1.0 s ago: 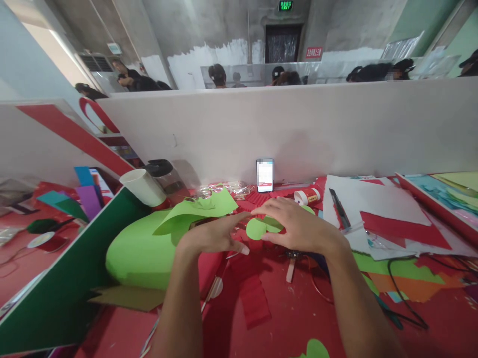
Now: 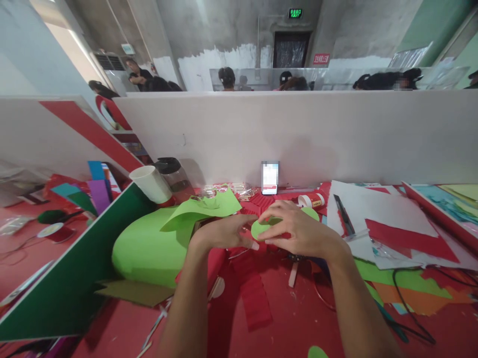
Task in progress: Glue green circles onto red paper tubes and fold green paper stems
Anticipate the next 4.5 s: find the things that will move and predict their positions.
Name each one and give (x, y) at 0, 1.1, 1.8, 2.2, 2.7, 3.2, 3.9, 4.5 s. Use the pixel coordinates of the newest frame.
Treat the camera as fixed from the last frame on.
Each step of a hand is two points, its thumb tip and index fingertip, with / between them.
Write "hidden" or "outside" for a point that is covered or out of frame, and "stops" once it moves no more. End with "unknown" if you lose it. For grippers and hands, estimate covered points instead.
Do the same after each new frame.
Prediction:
right hand: (268, 240)/(258, 244) (266, 228)/(254, 222) (260, 236)/(251, 225) (260, 238)/(250, 230) (266, 251)/(253, 246) (277, 244)/(268, 236) (275, 239)/(266, 225) (280, 212)/(273, 208)

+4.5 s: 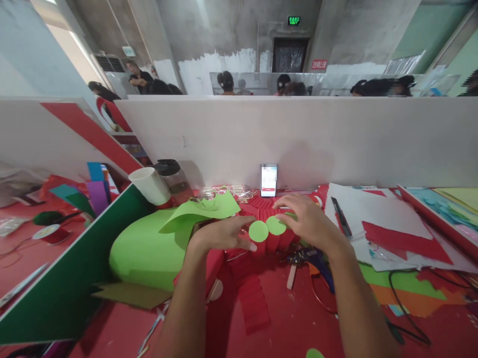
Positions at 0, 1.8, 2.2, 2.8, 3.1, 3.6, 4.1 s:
red paper tube assembly with green circles: (267, 239) (264, 223) (262, 228) (263, 235) stops
left hand: (260, 250)/(264, 231) (249, 206)/(243, 216) (240, 211)/(232, 216) (267, 213)/(269, 213) (267, 207)/(267, 212) (267, 212)/(266, 211) (267, 208)/(268, 212)
right hand: (278, 213)/(272, 210) (288, 206)/(290, 192) (280, 213)/(282, 195) (274, 224)/(279, 195) stops

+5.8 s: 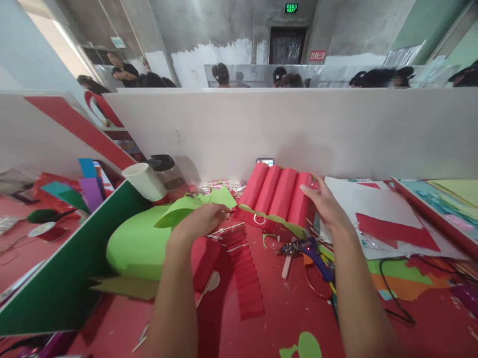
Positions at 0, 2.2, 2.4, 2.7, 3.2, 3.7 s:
red paper tube assembly with green circles: (276, 196) hidden (273, 193) (273, 192) (264, 218) (265, 246)

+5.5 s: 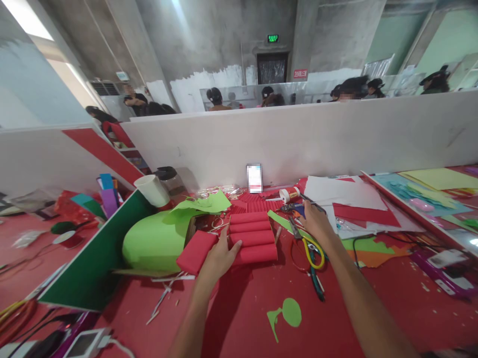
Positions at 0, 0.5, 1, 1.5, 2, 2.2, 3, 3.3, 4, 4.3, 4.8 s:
red paper box: (196, 253) (205, 248) (205, 246) (241, 223) (251, 237) (250, 240) (248, 236) stops
left hand: (241, 241)/(232, 226) (206, 256)/(196, 239) (209, 254)/(195, 236) (244, 232)/(232, 214) (235, 235)/(239, 224) (236, 236)/(242, 227) (242, 261)/(239, 225) (243, 260)/(241, 228) (244, 256)/(240, 225) stops
right hand: (302, 216)/(304, 205) (301, 215)/(305, 204) (296, 214)/(294, 205) (279, 222)/(274, 216) (269, 232)/(261, 225) (268, 235)/(260, 229) (274, 229)/(268, 219) (283, 221)/(282, 216) (282, 222)/(279, 218) stops

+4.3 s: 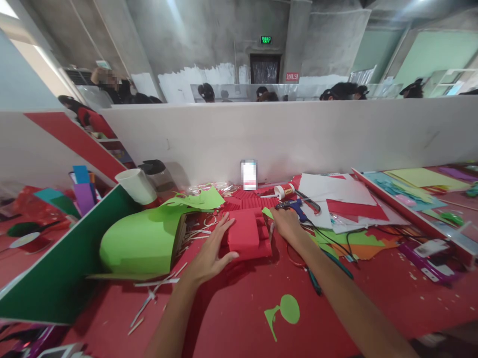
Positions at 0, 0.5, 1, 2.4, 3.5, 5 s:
green paper strip: (271, 215) (271, 216) (279, 203) (278, 241) (271, 238) (268, 238)
right hand: (277, 219)/(274, 216) (277, 219)/(273, 213) (275, 195)/(273, 193) (260, 209)/(260, 201) (259, 204)/(255, 201) (259, 206)/(254, 205)

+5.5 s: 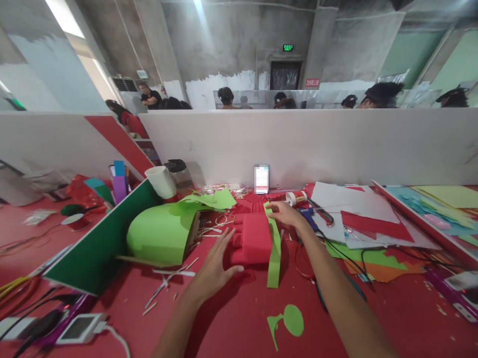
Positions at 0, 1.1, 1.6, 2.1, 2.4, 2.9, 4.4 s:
red paper tube assembly with green circles: (251, 241) (229, 231) (233, 231) stops
red paper box: (256, 236) (233, 224) stops
green paper strip: (275, 245) (250, 245) (290, 255) (271, 287) (276, 283) stops
left hand: (240, 266)/(233, 231) (214, 251)/(223, 233) (247, 227)/(254, 216) (271, 228)/(278, 226) (276, 230)/(279, 227) stops
right hand: (269, 216)/(264, 209) (258, 211)/(255, 200) (273, 216)/(271, 206) (277, 228)/(274, 224) (281, 228)/(276, 226) (277, 233)/(275, 226) (284, 221)/(283, 218)

